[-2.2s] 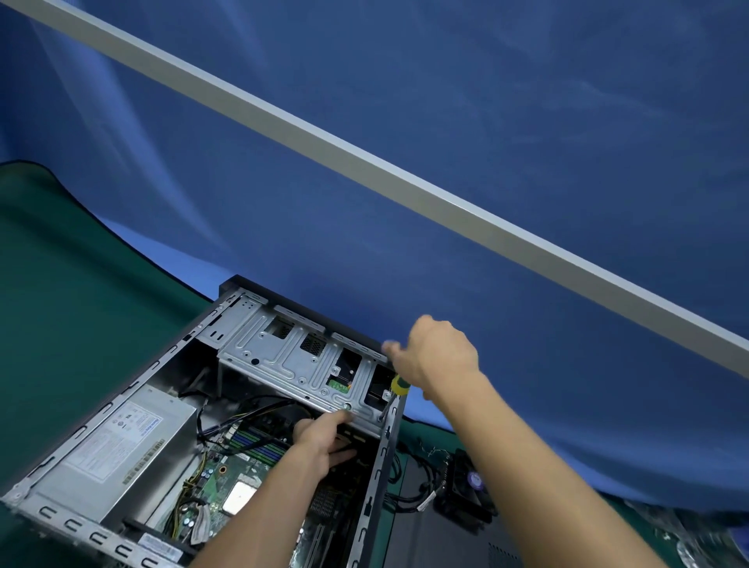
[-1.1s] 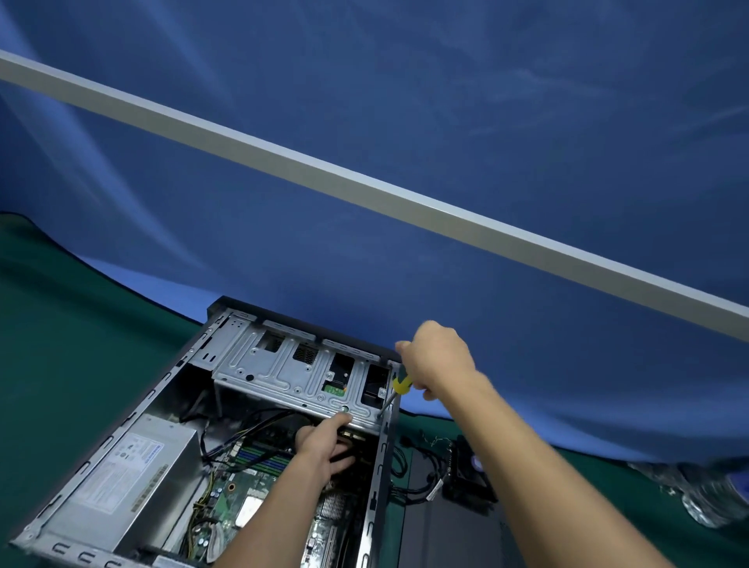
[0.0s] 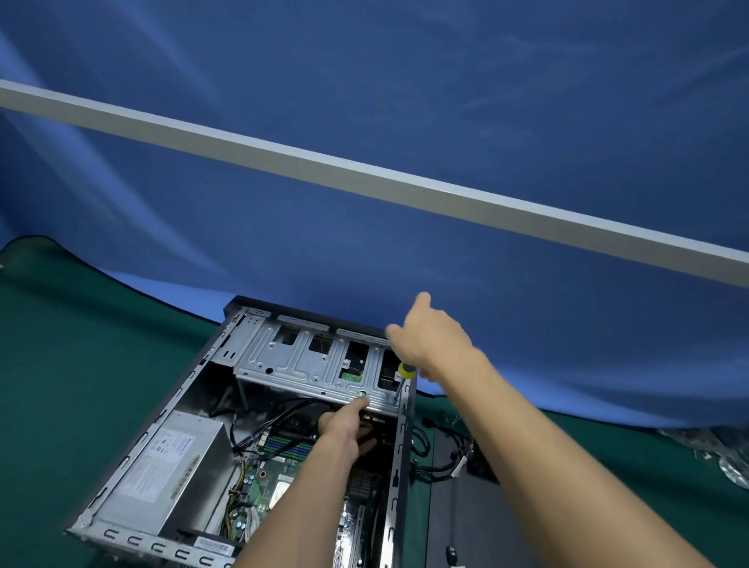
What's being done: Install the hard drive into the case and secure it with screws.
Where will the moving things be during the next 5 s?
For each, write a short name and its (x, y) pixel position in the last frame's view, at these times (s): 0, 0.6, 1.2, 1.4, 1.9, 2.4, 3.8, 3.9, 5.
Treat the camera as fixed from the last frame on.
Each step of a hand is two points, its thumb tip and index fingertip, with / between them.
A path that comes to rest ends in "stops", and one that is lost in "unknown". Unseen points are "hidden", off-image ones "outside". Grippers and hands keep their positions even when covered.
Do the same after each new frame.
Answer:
yellow and green screwdriver: (407, 370) (410, 368) (414, 366) (410, 363) (414, 361) (411, 361) (457, 398) (458, 420) (447, 450)
right hand: (403, 329)/(416, 319) (422, 341)/(419, 341) (429, 336)/(426, 337) (412, 334)/(412, 314) (410, 336)/(420, 313) (419, 330)/(421, 321) (453, 410)/(457, 411) (451, 425)/(452, 425) (430, 448)/(431, 455)

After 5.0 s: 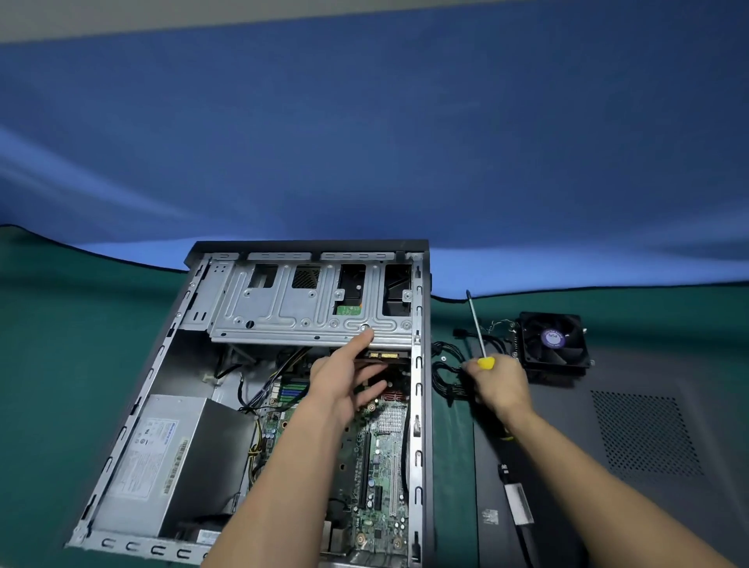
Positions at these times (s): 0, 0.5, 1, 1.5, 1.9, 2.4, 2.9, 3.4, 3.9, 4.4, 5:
yellow and green screwdriver: (486, 364) (496, 314) (461, 290) (430, 293) (426, 315) (409, 316) (346, 279) (327, 258) (333, 256) (340, 257) (341, 251)
small metal screw: hidden (452, 316) (413, 280) (322, 255) (303, 265) (293, 279) (253, 287) (268, 288) (266, 291) (290, 296) (299, 289)
left hand: (379, 332)/(363, 345) (345, 322)/(315, 341) (400, 279)/(418, 280) (325, 253)/(336, 260) (305, 261)/(320, 265) (298, 271)/(307, 278) (269, 277)/(283, 278) (291, 282)/(304, 289) (298, 290)/(332, 303) (326, 322)/(332, 333) (348, 334)/(350, 335)
right hand: (465, 364)/(466, 373) (455, 315)/(459, 325) (404, 283)/(416, 295) (406, 300)/(404, 281) (391, 319)/(425, 327) (376, 323)/(425, 336) (387, 279)/(384, 247) (355, 219)/(375, 212) (356, 209)/(371, 210) (352, 210)/(365, 209) (350, 205)/(363, 206)

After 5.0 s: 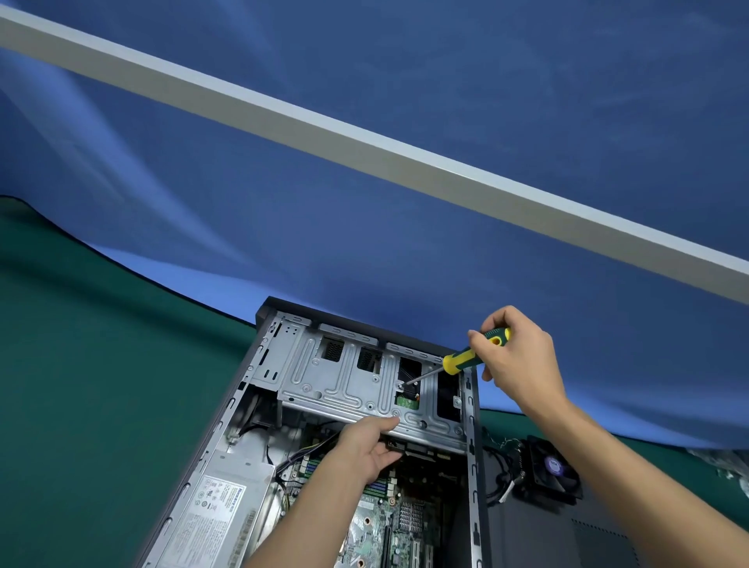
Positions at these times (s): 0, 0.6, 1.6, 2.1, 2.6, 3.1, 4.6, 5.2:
yellow and green screwdriver: (453, 364) (439, 354) (422, 354) (430, 354) (434, 355) (437, 359) stops
right hand: (471, 332)/(484, 337) (453, 324)/(455, 311) (419, 317)/(436, 309) (433, 319)/(446, 308) (439, 324)/(449, 308) (451, 321)/(460, 317) (439, 319)/(451, 328) (434, 327)/(452, 323)

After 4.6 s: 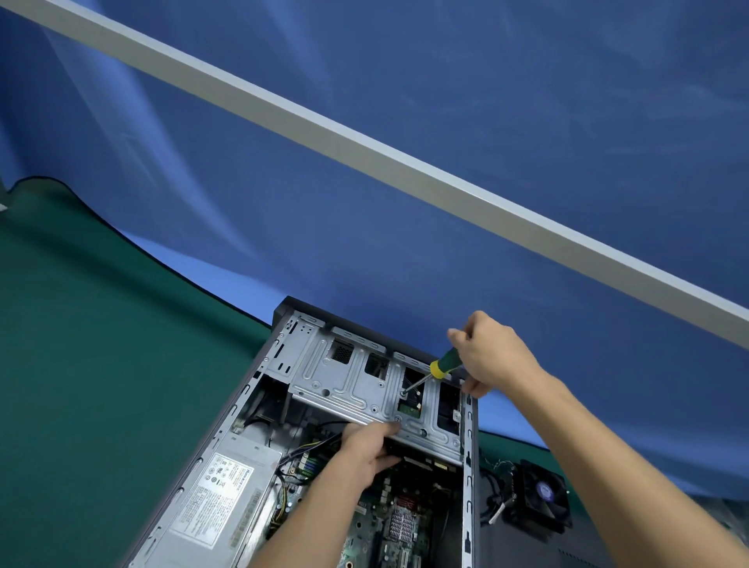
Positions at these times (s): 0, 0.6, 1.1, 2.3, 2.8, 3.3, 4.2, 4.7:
yellow and green screwdriver: (439, 370) (441, 370) (432, 369) (437, 371) (439, 371) (437, 370) (441, 370) (459, 427)
right hand: (450, 329)/(460, 339) (445, 336)/(461, 334) (428, 336)/(444, 328) (451, 332)/(466, 334) (462, 334)/(471, 342) (455, 332)/(467, 331) (452, 340)/(467, 339) (466, 441)/(489, 447)

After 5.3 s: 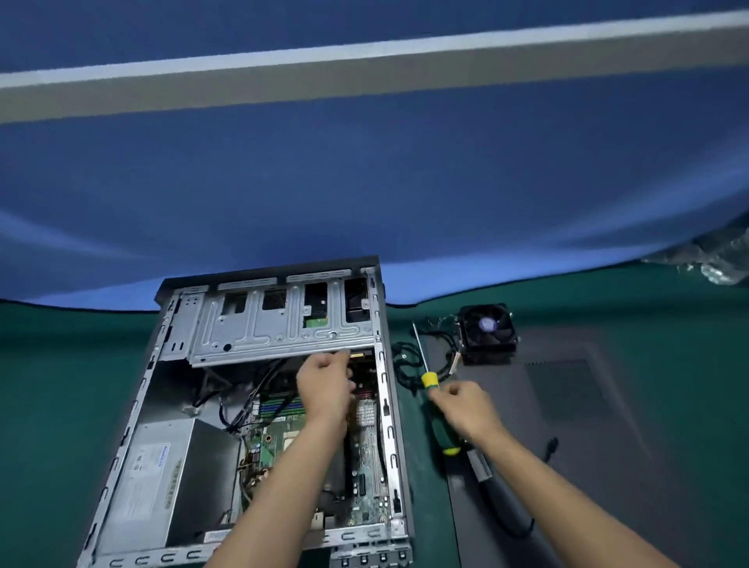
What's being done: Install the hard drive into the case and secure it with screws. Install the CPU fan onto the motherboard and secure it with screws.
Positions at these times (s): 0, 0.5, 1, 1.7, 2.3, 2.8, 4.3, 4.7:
yellow and green screwdriver: (431, 383) (440, 419) (422, 417) (422, 417) hidden hidden hidden hidden
black SATA cable with white label: (515, 534) (515, 534) (515, 530) (442, 312) (338, 336) (336, 432) (347, 414) (345, 413)
left hand: (344, 354)/(345, 362) (388, 361)/(389, 385) (386, 362)/(388, 385) (366, 343)/(383, 355) (309, 388)/(319, 377) (316, 409)/(331, 385) (343, 401)/(355, 383) (349, 396)/(357, 382)
right hand: (432, 391)/(451, 407) (433, 423)/(452, 436) (479, 445)/(478, 448) (433, 293)/(434, 314) (353, 306)/(342, 322) (370, 346)/(369, 362) (393, 355)/(386, 362) (393, 356)/(386, 361)

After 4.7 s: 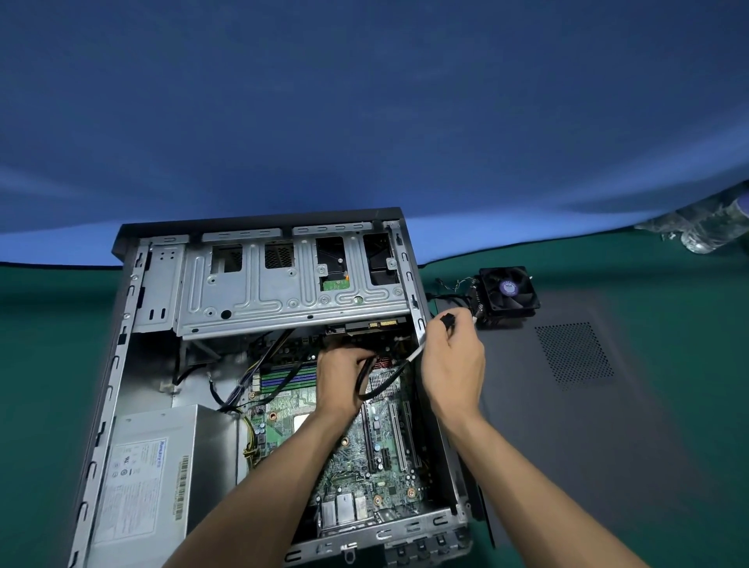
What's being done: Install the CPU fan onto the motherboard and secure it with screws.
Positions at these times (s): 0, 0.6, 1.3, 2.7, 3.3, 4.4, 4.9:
black SATA cable with white label: (382, 389) (388, 398) (393, 393) (391, 376) (387, 407) (394, 426) (401, 422)
coiled black cable with white label: (451, 300) (451, 300) (451, 300) (451, 300) (451, 300) (453, 328) (438, 331)
left hand: (364, 366)/(370, 351) (373, 361)/(375, 351) (371, 358)/(377, 363) (384, 333)/(386, 340) (383, 328)/(388, 338) (401, 311)/(387, 323) (398, 315)/(386, 322)
right hand: (438, 324)/(431, 330) (436, 323)/(427, 329) (439, 314)/(425, 334) (407, 334)/(397, 308) (406, 334)/(390, 321) (457, 341)/(463, 327) (451, 353)/(441, 341)

